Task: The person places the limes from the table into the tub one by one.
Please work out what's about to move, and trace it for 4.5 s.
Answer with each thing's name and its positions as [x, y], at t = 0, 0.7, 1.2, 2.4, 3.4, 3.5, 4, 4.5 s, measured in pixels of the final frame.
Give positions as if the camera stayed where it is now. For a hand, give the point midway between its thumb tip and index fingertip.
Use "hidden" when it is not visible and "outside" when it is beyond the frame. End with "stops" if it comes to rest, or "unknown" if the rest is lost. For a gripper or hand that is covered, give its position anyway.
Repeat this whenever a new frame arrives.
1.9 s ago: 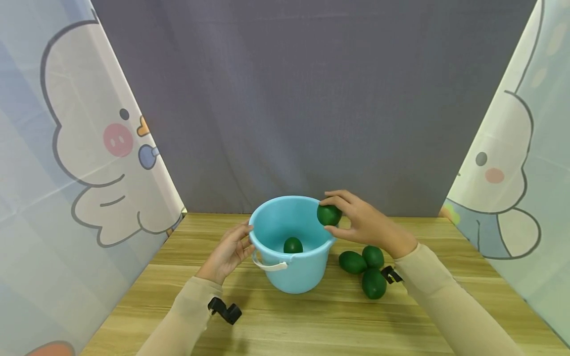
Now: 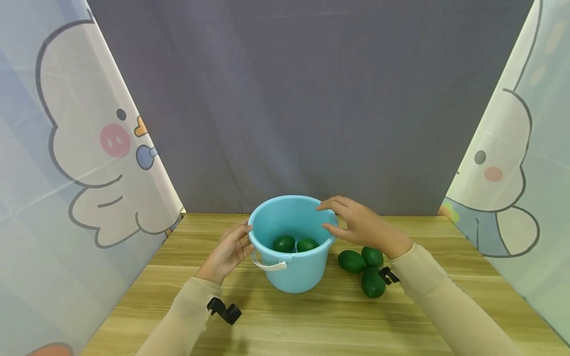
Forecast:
right hand: [322, 223] [329, 224] [336, 225] [359, 229] [366, 247] [367, 249] [368, 259] [372, 268]

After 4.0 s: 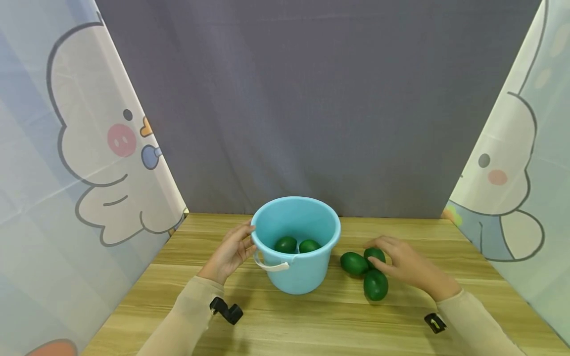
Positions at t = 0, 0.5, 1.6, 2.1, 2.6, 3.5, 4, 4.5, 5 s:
green lime: [376, 285] [376, 285] [375, 284] [374, 284] [375, 288] [375, 288] [376, 283] [377, 276] [377, 269]
right hand: [371, 260] [375, 270] [373, 290] [371, 294] [371, 297] [370, 295] [371, 290] [372, 283] [373, 276]

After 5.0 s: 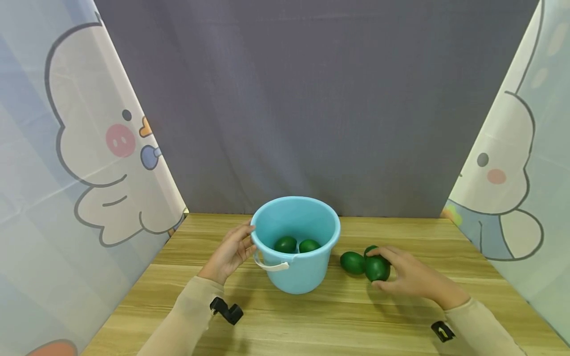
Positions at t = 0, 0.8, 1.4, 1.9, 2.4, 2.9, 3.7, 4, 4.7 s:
green lime: [377, 269] [376, 261] [373, 255] [372, 252] [370, 246] [368, 240] [365, 231] [362, 228] [356, 223]
right hand: [373, 276] [373, 268] [370, 261] [369, 258] [368, 252] [366, 244] [363, 237] [359, 233] [354, 229]

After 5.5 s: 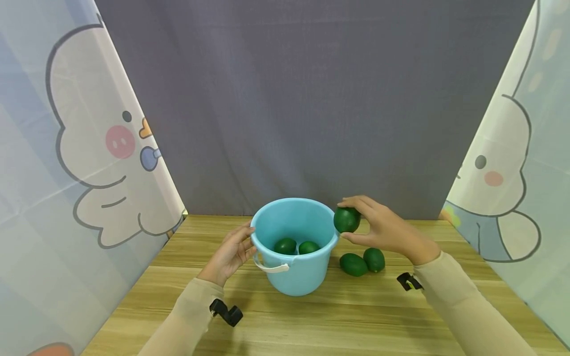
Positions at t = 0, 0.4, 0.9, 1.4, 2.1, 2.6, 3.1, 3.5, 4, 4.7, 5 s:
green lime: [346, 220] [341, 219] [337, 217] [330, 219] [322, 218] hidden hidden hidden hidden hidden hidden
right hand: [344, 226] [338, 225] [333, 222] [326, 224] [317, 223] [319, 225] [330, 225] [337, 224] [347, 226] [355, 237] [354, 248]

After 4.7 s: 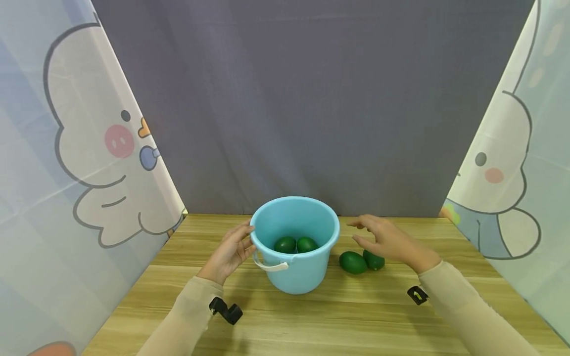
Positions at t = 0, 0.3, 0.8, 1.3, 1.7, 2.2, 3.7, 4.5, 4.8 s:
right hand: [354, 235] [353, 247] [353, 262] [351, 268] [351, 270] [349, 270] [347, 276] [351, 272] [352, 270]

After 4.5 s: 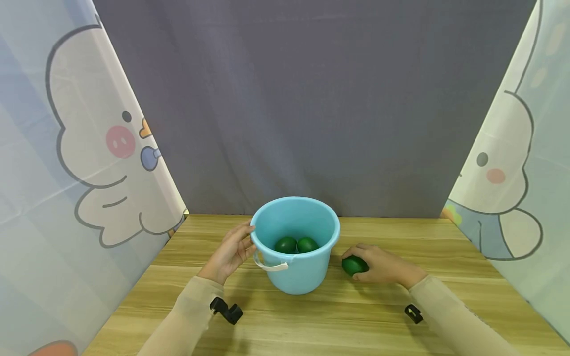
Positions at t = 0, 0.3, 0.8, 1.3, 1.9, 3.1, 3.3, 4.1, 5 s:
green lime: [355, 265] [356, 263] [357, 257] [358, 253] [359, 248] [358, 239] [358, 238] [358, 233] [356, 224]
right hand: [351, 273] [352, 270] [353, 264] [354, 258] [354, 253] [355, 244] [355, 243] [355, 237] [353, 229]

